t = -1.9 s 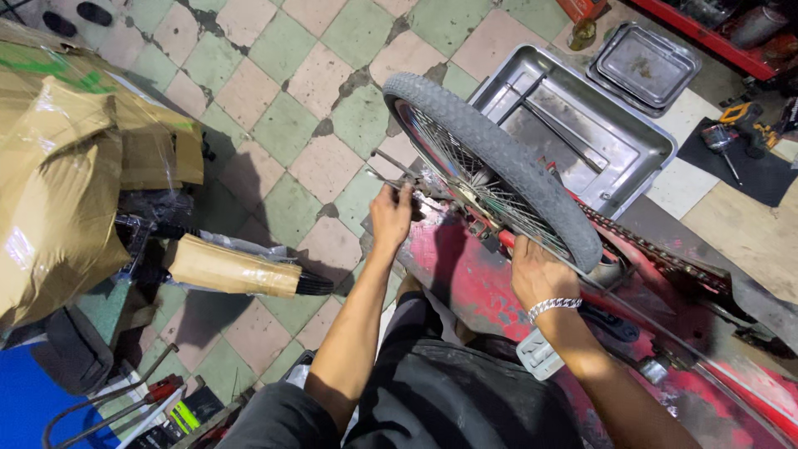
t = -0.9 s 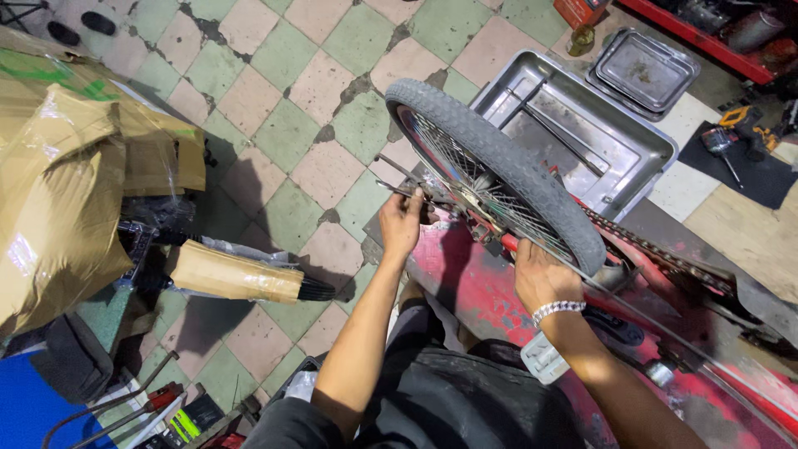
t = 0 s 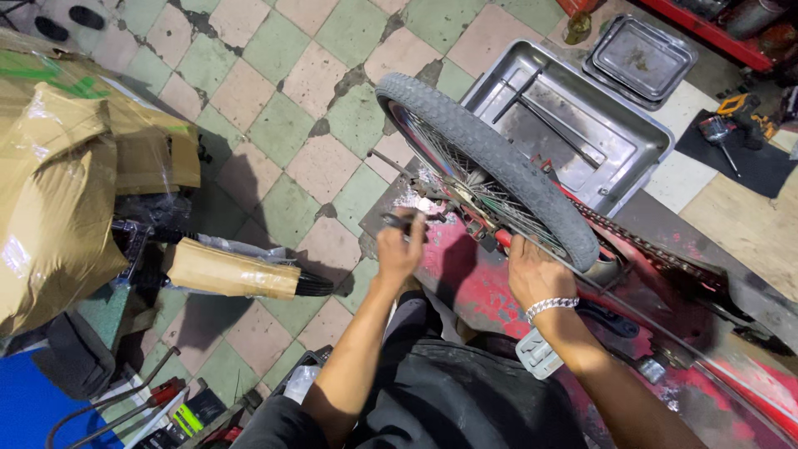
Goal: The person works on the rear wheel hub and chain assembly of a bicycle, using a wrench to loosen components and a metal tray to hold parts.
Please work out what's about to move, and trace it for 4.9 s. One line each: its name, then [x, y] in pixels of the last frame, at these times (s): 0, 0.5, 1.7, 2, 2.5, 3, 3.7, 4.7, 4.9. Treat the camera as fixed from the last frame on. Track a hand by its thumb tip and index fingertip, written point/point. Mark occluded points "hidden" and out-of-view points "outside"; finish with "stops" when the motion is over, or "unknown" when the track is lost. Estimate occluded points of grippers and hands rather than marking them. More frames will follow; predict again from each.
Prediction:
silver combination wrench: [407, 222] [472, 249] [443, 223] [456, 222] [464, 266] [444, 234] [466, 241] [446, 224] [445, 227]
left hand: [419, 218]/[420, 218] [467, 258]/[473, 243] [444, 230]/[442, 224] [463, 231]/[456, 225] [472, 248]/[466, 263] [448, 239]/[443, 235] [473, 236]/[464, 247] [442, 236]/[441, 226] [439, 234]/[436, 228]
right hand: [522, 250]/[524, 250] [524, 250]/[526, 249] [528, 253]/[532, 258] [531, 259]/[534, 261] [533, 256]/[536, 260] [535, 263]/[536, 266] [537, 260]/[538, 263] stops

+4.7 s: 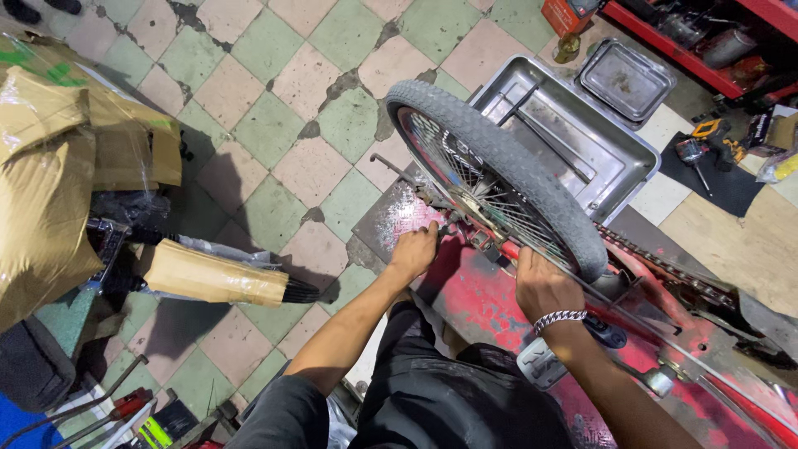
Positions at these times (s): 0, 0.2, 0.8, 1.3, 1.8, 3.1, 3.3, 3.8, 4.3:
silver combination wrench: [434, 228] [432, 231] [455, 248] [429, 250] [420, 230] [442, 344] [431, 374] [405, 364] [386, 317]
left hand: [429, 241]/[429, 231] [426, 238]/[424, 232] [456, 243]/[452, 247] [434, 256]/[424, 254] [418, 237]/[415, 230] [427, 288]/[423, 272] [398, 278]/[408, 254] [372, 282]/[378, 270] [345, 256]/[352, 249]
right hand: [530, 263]/[532, 269] [526, 266]/[528, 268] [523, 265]/[526, 268] [523, 262]/[525, 265] [517, 262]/[524, 264] [443, 359]/[427, 358] [416, 397]/[403, 392] [400, 389]/[388, 380] [382, 341]/[374, 323]

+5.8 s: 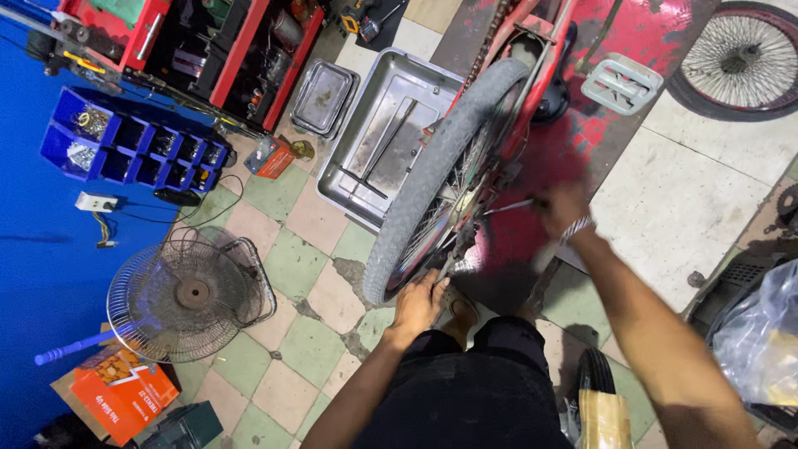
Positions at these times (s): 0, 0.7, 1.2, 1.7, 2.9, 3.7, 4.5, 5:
silver combination wrench: [514, 206] [488, 241] [515, 215] [487, 236] [507, 201] [489, 237] [486, 249] [507, 199]
right hand: [529, 208]/[529, 202] [490, 261]/[493, 251] [539, 225]/[550, 218] [485, 255]/[488, 247] [528, 206]/[532, 201] [490, 249]/[494, 238] [487, 278]/[480, 278] [524, 201]/[525, 193]

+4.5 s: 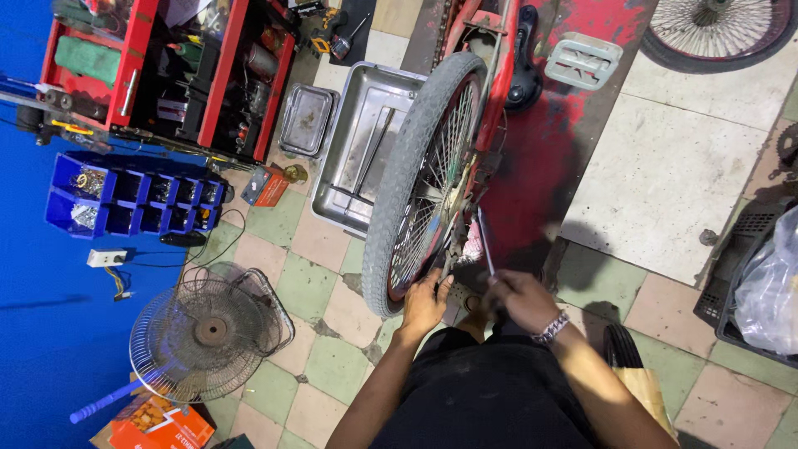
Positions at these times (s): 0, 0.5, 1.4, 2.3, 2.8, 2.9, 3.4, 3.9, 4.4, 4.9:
silver combination wrench: [486, 249] [501, 195] [477, 250] [487, 252] [508, 184] [518, 185] [477, 254] [519, 189] [483, 249] [517, 196]
right hand: [492, 279]/[486, 280] [518, 194]/[518, 186] [473, 276]/[473, 267] [490, 293]/[487, 285] [535, 171]/[537, 163] [546, 183]/[553, 172] [472, 282]/[475, 282] [545, 184]/[559, 175] [478, 286]/[477, 283] [543, 193]/[550, 186]

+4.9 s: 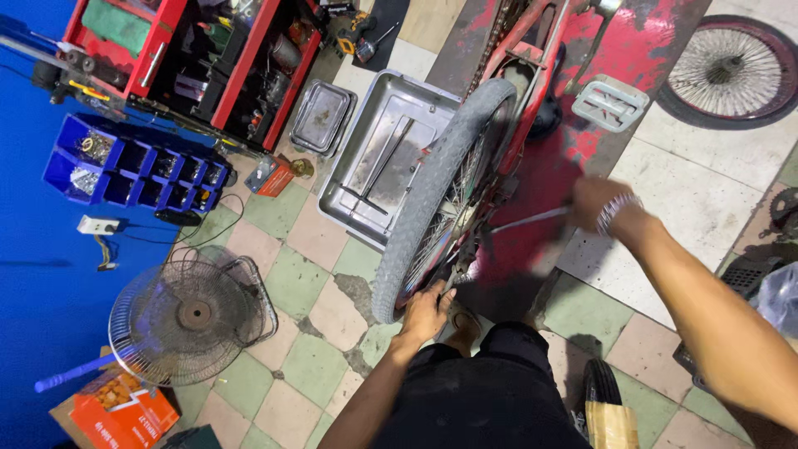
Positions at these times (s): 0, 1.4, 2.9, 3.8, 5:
silver combination wrench: [534, 218] [492, 258] [481, 265] [473, 253] [482, 212]
left hand: [452, 293]/[445, 286] [449, 284]/[438, 273] [392, 344]/[398, 341] [402, 168]/[402, 181] [385, 170]/[395, 189]
right hand: [560, 219]/[567, 213] [498, 282]/[497, 295] [474, 290]/[472, 303] [470, 272]/[459, 280] [495, 203]/[496, 203]

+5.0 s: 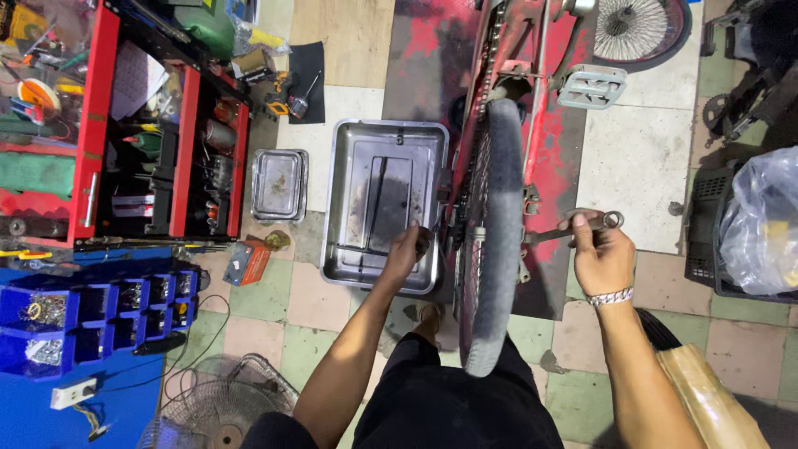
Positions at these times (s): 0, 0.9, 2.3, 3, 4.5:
silver combination wrench: [571, 229] [361, 370] [179, 268] [77, 298] [107, 263]
long-handled metal pliers: hidden hidden outside outside [184, 246]
left hand: [418, 219]/[432, 234] [344, 322]/[353, 313] [123, 285]/[138, 289] outside [27, 286]/[41, 266]
right hand: [585, 216]/[580, 215] [345, 378]/[353, 381] [168, 279]/[178, 281] [64, 307]/[77, 300] [74, 244]/[82, 247]

